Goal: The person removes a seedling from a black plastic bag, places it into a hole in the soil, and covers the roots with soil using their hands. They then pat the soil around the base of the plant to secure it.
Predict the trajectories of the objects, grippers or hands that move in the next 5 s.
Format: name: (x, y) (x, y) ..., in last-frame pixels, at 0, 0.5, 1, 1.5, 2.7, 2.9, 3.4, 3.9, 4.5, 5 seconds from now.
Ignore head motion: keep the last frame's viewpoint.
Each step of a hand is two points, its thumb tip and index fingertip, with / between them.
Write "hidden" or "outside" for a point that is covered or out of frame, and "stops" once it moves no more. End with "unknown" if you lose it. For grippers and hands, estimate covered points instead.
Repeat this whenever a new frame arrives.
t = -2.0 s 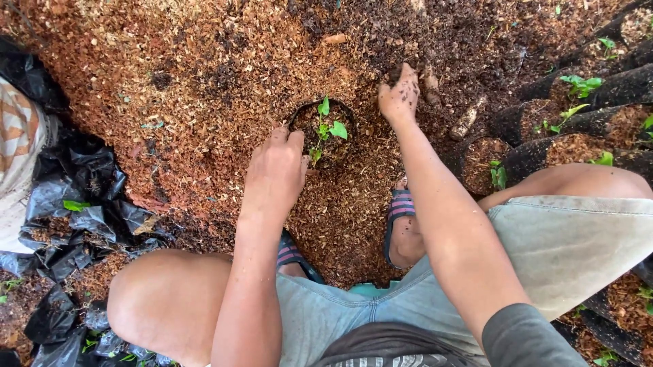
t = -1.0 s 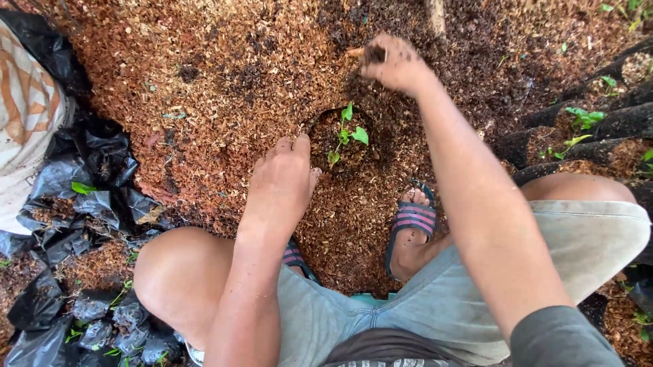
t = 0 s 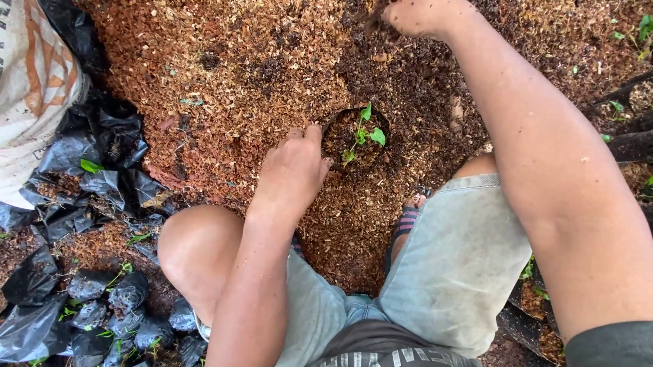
black plastic planting bag with green seedling: (355, 139) (355, 139) (355, 139) (355, 139) (348, 143) (346, 145) (342, 148) (344, 148) (341, 143) (340, 135)
left hand: (320, 159)/(310, 139) (320, 159)/(310, 140) (318, 161)/(310, 145) (321, 160)/(309, 140) (316, 142)/(317, 138) (316, 144)/(321, 129) (329, 148)/(333, 131) (328, 146)/(333, 137) (325, 140)/(333, 130) (328, 143)/(332, 131)
right hand: (391, 6)/(390, 23) outside/(401, 25) (386, 7)/(393, 25) (387, 5)/(399, 25) (373, 106)/(363, 74) (382, 124)/(370, 111) (374, 119)/(380, 119) (392, 142)/(407, 140) (410, 94)/(424, 86) (356, 40)/(361, 18)

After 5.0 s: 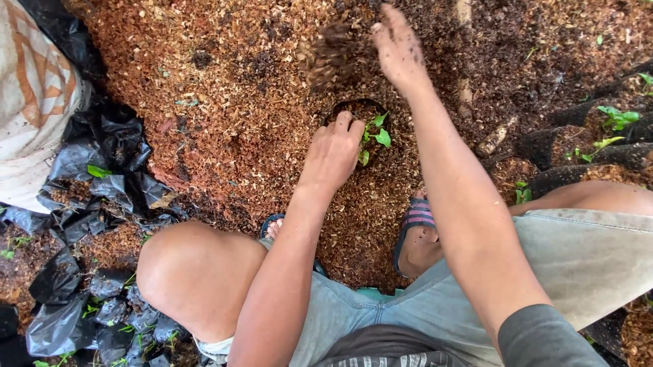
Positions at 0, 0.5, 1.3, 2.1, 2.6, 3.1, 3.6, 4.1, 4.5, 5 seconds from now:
right hand: (381, 29)/(387, 6) (333, 29)/(336, 10) (360, 41)/(362, 52) (379, 61)/(370, 57) (407, 59)/(414, 30) (348, 34)/outside (355, 56)/(343, 49) (368, 62)/outside (373, 29)/(375, 22) (346, 48)/(348, 17)

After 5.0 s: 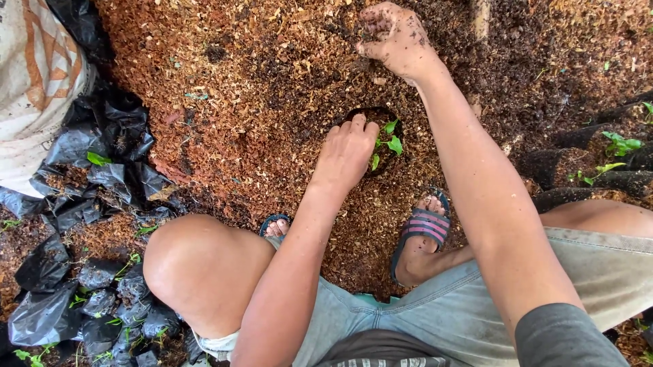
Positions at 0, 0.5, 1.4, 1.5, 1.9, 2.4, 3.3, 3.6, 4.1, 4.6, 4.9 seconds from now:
left hand: (355, 142)/(363, 133) (356, 142)/(364, 132) (356, 141)/(368, 128) (358, 138)/(369, 128) (355, 139)/(363, 133) (359, 145)/(365, 138) (364, 141)/(372, 143) (364, 139)/(372, 136) stops
right hand: (360, 47)/(364, 15) (365, 51)/(356, 23) (361, 65)/(365, 37) (359, 91)/(357, 47) (399, 91)/(401, 60) (392, 117)/(371, 95) (379, 106)/(373, 116) (386, 113)/(381, 121) (393, 119)/(386, 119) (370, 95)/(369, 110) (358, 90)/(357, 113)

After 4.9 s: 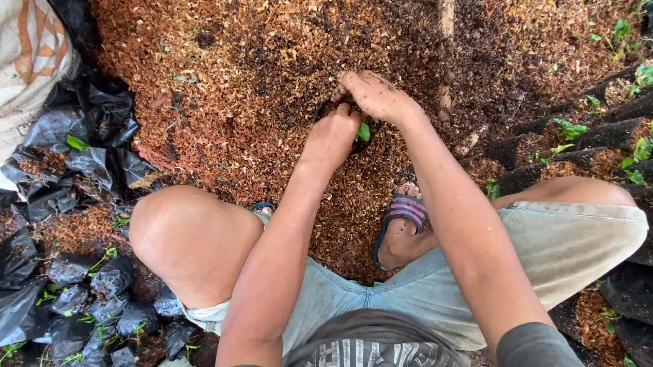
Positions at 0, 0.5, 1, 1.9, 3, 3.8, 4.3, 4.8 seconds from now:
left hand: (344, 127)/(352, 123) (335, 126)/(343, 119) (338, 126)/(342, 121) (340, 121)/(345, 117) (336, 132)/(338, 96) (331, 144)/(316, 126) (327, 142)/(317, 127) (321, 147)/(320, 126)
right hand: (337, 80)/(336, 103) (358, 88)/(351, 100) (362, 159)/(378, 149) (366, 144)/(372, 134) (366, 136)/(369, 125) (371, 130)/(372, 120) (348, 155)/(361, 167) (424, 97)/(451, 78)

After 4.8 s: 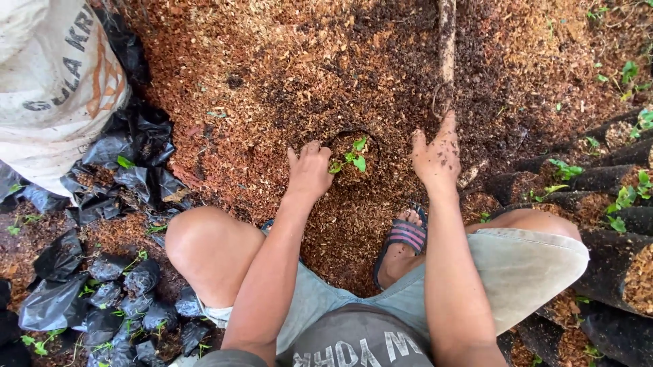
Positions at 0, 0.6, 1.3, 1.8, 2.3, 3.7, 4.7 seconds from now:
left hand: (326, 177)/(326, 159) (286, 183)/(287, 157) (254, 176)/(246, 158) (274, 175)/(265, 154) (275, 174)/(270, 156) (293, 173)/(289, 162) (296, 178)/(290, 163)
right hand: (419, 137)/(443, 122) (318, 112)/(328, 95) (341, 100)/(330, 94) (313, 85)/(311, 62) (361, 62)/(370, 63) (324, 99)/(322, 86) (311, 107)/(311, 89)

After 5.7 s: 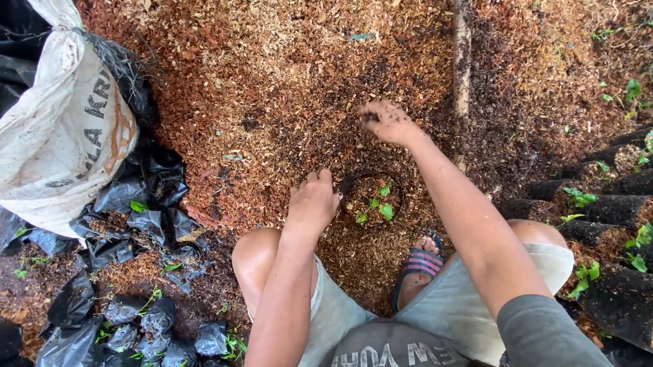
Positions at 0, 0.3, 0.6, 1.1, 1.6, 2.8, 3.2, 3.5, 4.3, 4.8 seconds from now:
black plastic planting bag with green seedling: (370, 200) (370, 200) (370, 200) (370, 200) (372, 182) (348, 131) (350, 129) (345, 119) (346, 121) (356, 148)
left hand: (333, 199)/(325, 185) (332, 200)/(325, 186) (332, 200)/(324, 186) (343, 199)/(329, 192) (354, 200)/(337, 202) (328, 139)/(319, 148) (345, 153)/(333, 160) (323, 141)/(326, 140) (320, 144)/(321, 144) (325, 158)/(327, 163)
right hand: (368, 126)/(362, 114) (349, 142)/(340, 126) (327, 163)/(326, 159) (386, 147)/(402, 127) (385, 171)/(398, 152) (373, 127)/(376, 138) (376, 122)/(378, 136) (377, 119)/(377, 127) (344, 213)/(333, 188) (379, 163)/(378, 148)

